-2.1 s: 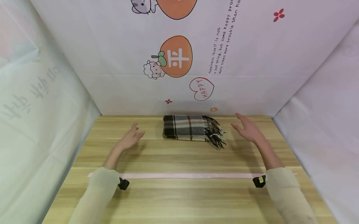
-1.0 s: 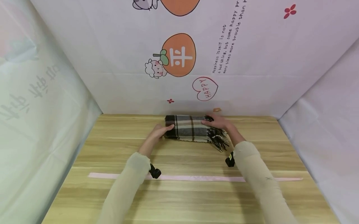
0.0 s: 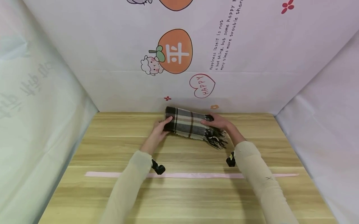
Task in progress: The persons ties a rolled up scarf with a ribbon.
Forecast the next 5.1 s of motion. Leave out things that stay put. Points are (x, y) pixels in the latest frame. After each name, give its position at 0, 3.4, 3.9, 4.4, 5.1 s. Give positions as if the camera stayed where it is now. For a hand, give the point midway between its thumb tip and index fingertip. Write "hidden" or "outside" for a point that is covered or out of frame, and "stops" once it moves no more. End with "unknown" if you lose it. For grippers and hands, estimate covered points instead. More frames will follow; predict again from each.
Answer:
rolled plaid scarf: (192, 125) (187, 136) (190, 155) (188, 171) (189, 181)
left hand: (173, 118) (182, 110) (186, 128) (186, 143) (182, 156)

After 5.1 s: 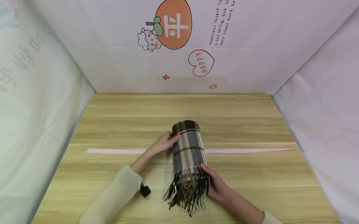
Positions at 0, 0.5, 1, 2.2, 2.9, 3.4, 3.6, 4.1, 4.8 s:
rolled plaid scarf: (188, 158) (189, 159) (190, 157) (188, 115) stops
pink ribbon: (208, 151) (208, 151) (208, 151) (204, 112) (205, 116) (204, 115) stops
left hand: (181, 136) (179, 152) (185, 155) (142, 137) (127, 134) (122, 123) (119, 122) (117, 121) (111, 112)
right hand: (200, 167) (208, 156) (204, 152) (240, 134) (256, 130) (257, 118) (257, 117) (268, 118) (273, 108)

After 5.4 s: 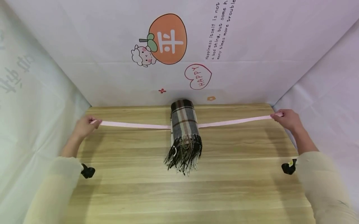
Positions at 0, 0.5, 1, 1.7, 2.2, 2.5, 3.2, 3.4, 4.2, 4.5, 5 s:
pink ribbon: (201, 126) (201, 127) (201, 127) (201, 127) (201, 126) (201, 125) (201, 124) (201, 123) (199, 116) (196, 115) (194, 114)
left hand: (103, 123) (122, 126) (161, 129) (169, 127) (164, 126) (163, 130) (161, 128) (163, 125) (178, 119) (180, 117) (185, 114)
right hand: (276, 116) (252, 121) (216, 124) (213, 125) (213, 126) (212, 125) (215, 122) (213, 120) (203, 115) (200, 115) (198, 114)

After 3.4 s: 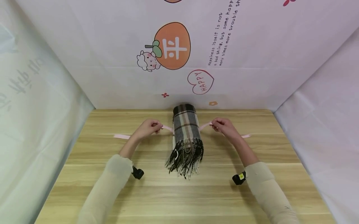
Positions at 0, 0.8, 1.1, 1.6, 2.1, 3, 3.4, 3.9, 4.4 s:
pink ribbon: (203, 126) (201, 119) (198, 119) (195, 117) (193, 118) (188, 118) stops
left hand: (165, 128) (180, 122) (183, 120) (187, 118) (190, 119) (193, 119) stops
right hand: (215, 124) (205, 119) (202, 119) (199, 117) (196, 117) stops

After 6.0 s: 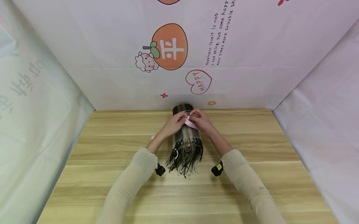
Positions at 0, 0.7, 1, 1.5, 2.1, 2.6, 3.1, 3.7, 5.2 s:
left hand: (190, 119) (185, 123) (185, 120) (168, 111) (151, 119) (150, 126) (147, 128) (144, 129) (177, 123)
right hand: (193, 116) (197, 114) (200, 112) (214, 109) (233, 114) (231, 123) (234, 127) (236, 130) (204, 120)

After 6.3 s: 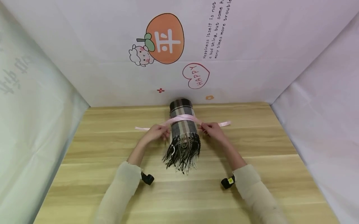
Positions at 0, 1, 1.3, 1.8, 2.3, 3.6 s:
left hand: (173, 130) (169, 119) (169, 117) (175, 116) (179, 118) (182, 113)
right hand: (204, 126) (206, 112) (209, 110) (208, 106) (195, 108) (195, 109)

